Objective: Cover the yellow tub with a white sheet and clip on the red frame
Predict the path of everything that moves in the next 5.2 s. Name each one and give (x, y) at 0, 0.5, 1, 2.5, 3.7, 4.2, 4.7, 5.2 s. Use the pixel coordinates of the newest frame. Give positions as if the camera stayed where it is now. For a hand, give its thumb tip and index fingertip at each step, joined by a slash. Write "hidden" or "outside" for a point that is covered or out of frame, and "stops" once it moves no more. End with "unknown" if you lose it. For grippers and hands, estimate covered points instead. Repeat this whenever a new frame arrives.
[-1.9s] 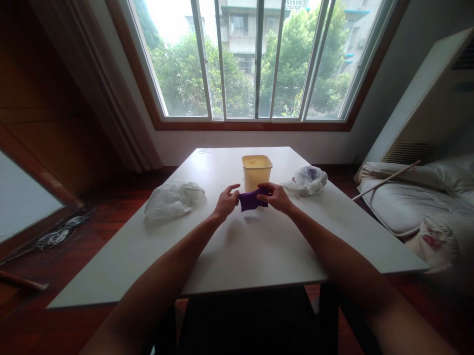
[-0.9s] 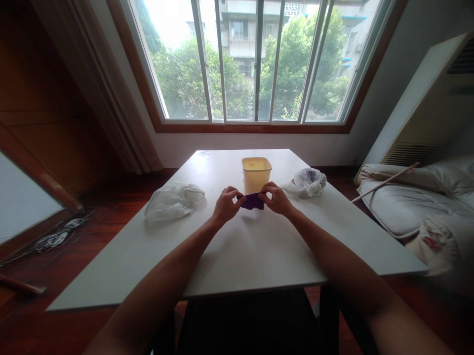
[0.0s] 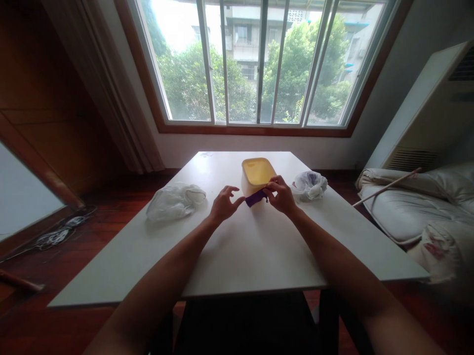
purple cloth: (256, 197) (251, 215) (251, 216) (253, 204) hidden (255, 205) (253, 214) (251, 214)
yellow plastic tub: (258, 176) (242, 184) (245, 187) (249, 191) (256, 198) (256, 196) (255, 193) (254, 192)
left hand: (244, 198)/(239, 191) (244, 207)/(224, 174) (246, 210)/(230, 173) (246, 207)/(241, 177) (255, 214)/(256, 184) (250, 211)/(248, 181) (250, 210)/(244, 179) (251, 210)/(242, 178)
right hand: (265, 190)/(265, 190) (255, 203)/(256, 203) (255, 204)/(257, 205) (253, 201)/(252, 209) (254, 215)/(253, 217) (254, 210)/(255, 217) (252, 211)/(250, 218) (253, 212)/(250, 217)

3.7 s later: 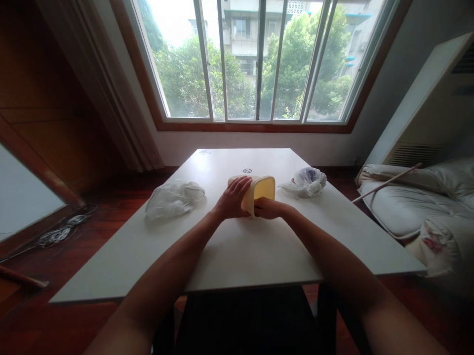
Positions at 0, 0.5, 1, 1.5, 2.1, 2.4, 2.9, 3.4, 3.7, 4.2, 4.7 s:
purple cloth: hidden (254, 201) (251, 210) (250, 210) (253, 199) (254, 201) (254, 202) (253, 198) (254, 204) (252, 198) (259, 190)
left hand: (253, 210)/(254, 181) (249, 208)/(246, 178) (249, 207)/(242, 175) (250, 207)/(240, 175) (253, 209)/(248, 180) (255, 210)/(249, 181) (255, 211)/(251, 182) (254, 208)/(248, 179) (255, 209)/(246, 178) (253, 205)/(244, 176) (256, 206)/(254, 180)
right hand: (253, 212)/(251, 214) (253, 207)/(253, 213) (251, 208)/(248, 214) (251, 209)/(249, 213) (255, 207)/(246, 200) (257, 208)/(249, 204) (257, 210)/(250, 205) (256, 208)/(246, 199) (256, 212)/(248, 209) (255, 209)/(243, 196) (258, 201)/(249, 187)

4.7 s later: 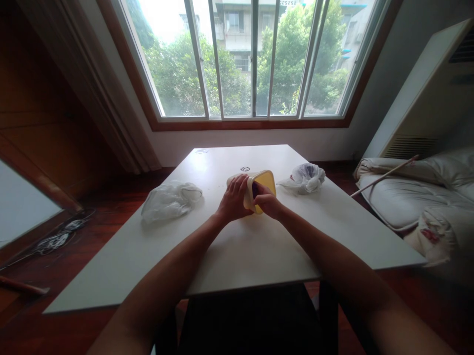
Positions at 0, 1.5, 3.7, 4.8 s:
yellow plastic tub: (256, 190) (257, 189) (253, 193) (264, 199)
left hand: (254, 205)/(251, 179) (253, 205)/(246, 176) (253, 211)/(252, 178) (260, 216)/(262, 184)

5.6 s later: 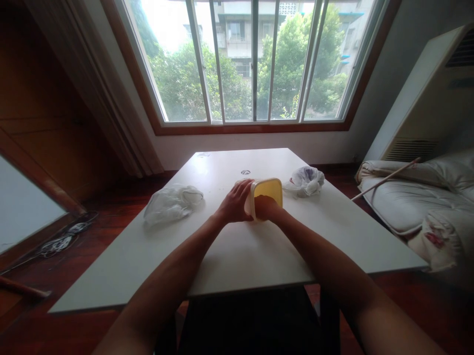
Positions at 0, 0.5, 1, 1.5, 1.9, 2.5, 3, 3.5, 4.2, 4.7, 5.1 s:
purple cloth: hidden (250, 202) (248, 196) (271, 179) (274, 192) stops
yellow plastic tub: (262, 198) (255, 191) (242, 184) (235, 182) (236, 180) (241, 180) (245, 182) (245, 179) (242, 177) (242, 173) (242, 173)
left hand: (257, 215)/(257, 183) (248, 208)/(244, 177) (243, 202)/(229, 172) (242, 200)/(223, 171) (241, 201)/(224, 171) (243, 197)/(228, 171) (242, 197)/(228, 175) (241, 197)/(238, 188) (241, 199)/(240, 200) (243, 203)/(242, 196) (243, 205)/(239, 194)
right hand: (250, 212)/(247, 207) (251, 207)/(254, 215) (262, 196)/(251, 198) (278, 182)/(272, 177) (265, 191)/(264, 179) (252, 201)/(256, 183) (252, 203)/(253, 187) (256, 198)/(259, 184) (258, 199)/(260, 199) (257, 201)/(257, 200) (256, 205)/(256, 201)

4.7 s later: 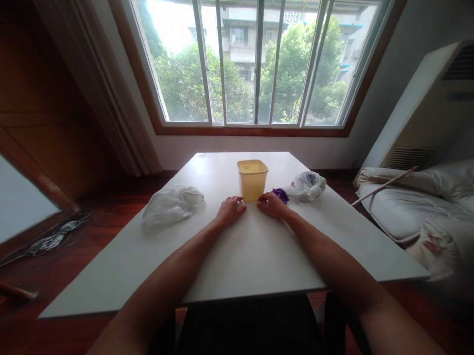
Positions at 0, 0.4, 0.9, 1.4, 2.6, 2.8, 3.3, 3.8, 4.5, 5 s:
plain white plastic bag: (173, 205) (173, 205) (162, 209) (179, 209) (248, 202) (249, 198) (251, 192) (251, 195) (251, 197) (236, 189)
left hand: (244, 206)/(243, 199) (245, 208)/(241, 197) (206, 190)/(199, 184) (212, 203)/(211, 200) (223, 195)/(225, 193) (218, 192)/(220, 190) (206, 187)/(207, 186) (208, 187)/(205, 185) (215, 189)/(209, 198) (203, 185)/(206, 181)
right hand: (259, 204)/(259, 203) (258, 208)/(258, 204) (259, 210)/(256, 207) (256, 212)/(254, 210) (273, 190)/(276, 195) (278, 187)/(279, 192) (295, 180)/(298, 184) (296, 176)/(298, 176) unknown

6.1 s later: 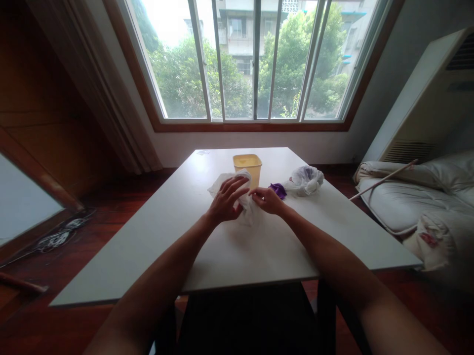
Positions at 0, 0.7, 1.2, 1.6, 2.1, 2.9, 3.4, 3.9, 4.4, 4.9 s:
plain white plastic bag: (238, 196) (243, 196) (241, 190) (255, 200) (259, 195) (269, 189) (271, 190) (290, 191) (296, 192) (295, 191)
left hand: (242, 203)/(248, 190) (227, 203)/(223, 190) (217, 185)/(221, 181) (254, 211)/(255, 202) (240, 201)/(244, 198) (230, 199)/(237, 198) (228, 192)/(229, 191) (241, 194)/(242, 194) stops
right hand: (252, 197)/(249, 198) (263, 193)/(269, 198) (273, 180)/(274, 182) (261, 189)/(262, 197) (289, 168)/(287, 179) (295, 169)/(295, 168) (314, 165)/(315, 161) (254, 196)/(247, 180) (262, 185)/(264, 163) (260, 184)/(261, 163)

